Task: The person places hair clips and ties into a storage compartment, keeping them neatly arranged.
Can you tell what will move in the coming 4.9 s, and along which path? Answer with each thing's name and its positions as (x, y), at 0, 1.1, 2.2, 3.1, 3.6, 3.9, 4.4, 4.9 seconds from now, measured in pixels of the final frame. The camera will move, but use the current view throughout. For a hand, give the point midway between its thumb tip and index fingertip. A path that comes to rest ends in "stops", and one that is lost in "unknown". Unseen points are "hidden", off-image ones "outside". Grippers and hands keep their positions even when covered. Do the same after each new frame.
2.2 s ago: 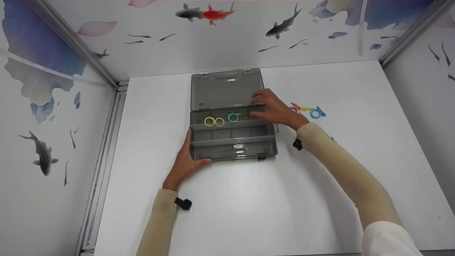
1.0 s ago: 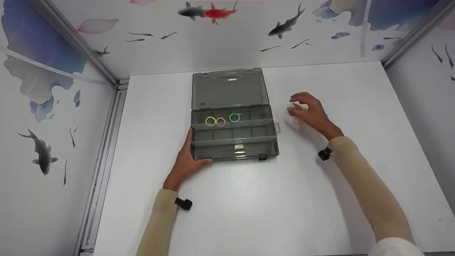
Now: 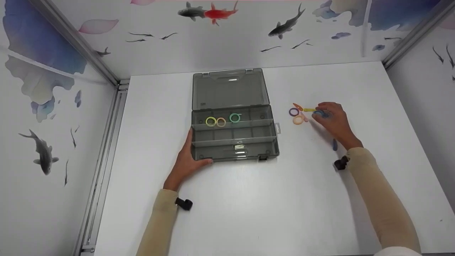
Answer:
light blue hair tie: (318, 114) (318, 115) (318, 115) (316, 111) (304, 111) (295, 112) (285, 111) (275, 113)
right hand: (316, 114) (318, 116) (318, 116) (317, 113) (305, 113) (298, 113) (287, 114) (276, 116)

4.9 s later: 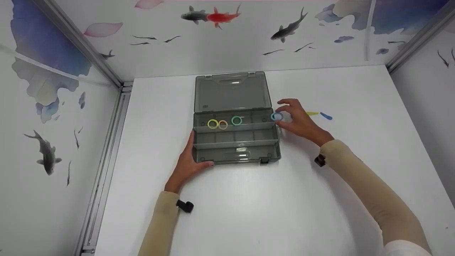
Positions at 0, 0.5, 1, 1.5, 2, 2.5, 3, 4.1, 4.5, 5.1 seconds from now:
light blue hair tie: (277, 117) (270, 117) (268, 116) (267, 115) (268, 115) (269, 115) (264, 122) stops
right hand: (278, 120) (272, 120) (269, 120) (269, 120) (269, 119) (270, 118) (273, 117) (294, 122) (300, 123) (304, 126)

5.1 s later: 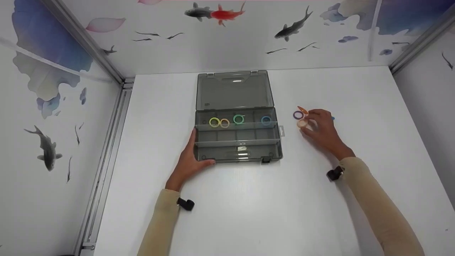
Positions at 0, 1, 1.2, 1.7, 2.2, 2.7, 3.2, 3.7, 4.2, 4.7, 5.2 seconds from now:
peach hair tie: (302, 123) (302, 123) (302, 123) (302, 124) (303, 122) (300, 120) (291, 114) (279, 112) (269, 111) (260, 115) (255, 115)
right hand: (306, 125) (304, 125) (305, 125) (305, 126) (306, 124) (303, 121) (294, 116) (281, 115) (271, 114) (262, 117) (257, 118)

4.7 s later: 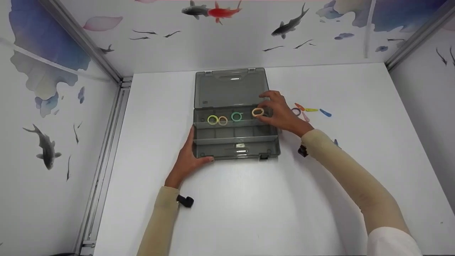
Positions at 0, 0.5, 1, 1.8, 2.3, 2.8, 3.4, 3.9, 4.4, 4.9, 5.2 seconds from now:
peach hair tie: (258, 112) (253, 112) (250, 112) (248, 120) stops
right hand: (260, 115) (255, 115) (254, 114) (261, 112) (270, 108) (282, 107) (292, 110) (296, 113) stops

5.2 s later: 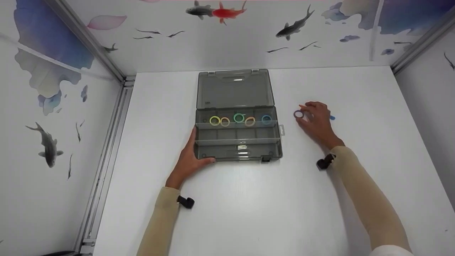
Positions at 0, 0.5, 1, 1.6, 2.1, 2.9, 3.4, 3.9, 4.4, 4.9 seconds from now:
purple hair tie: (299, 114) (299, 115) (300, 112) (292, 109) (284, 108) (269, 107) (258, 108) (249, 108) (241, 109) (235, 110)
right hand: (301, 115) (301, 117) (301, 115) (294, 111) (286, 111) (271, 109) (261, 110) (252, 111) (244, 112) (239, 113)

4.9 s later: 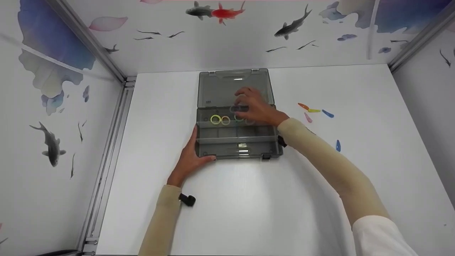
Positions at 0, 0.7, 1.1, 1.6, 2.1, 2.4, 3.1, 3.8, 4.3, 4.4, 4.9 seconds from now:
purple hair tie: (235, 109) (223, 109) (217, 112) (209, 114) (206, 115) (206, 116) stops
right hand: (239, 112) (228, 112) (221, 114) (214, 115) (209, 116) (208, 116) (220, 107) (242, 107) (253, 107) (255, 108) (267, 108)

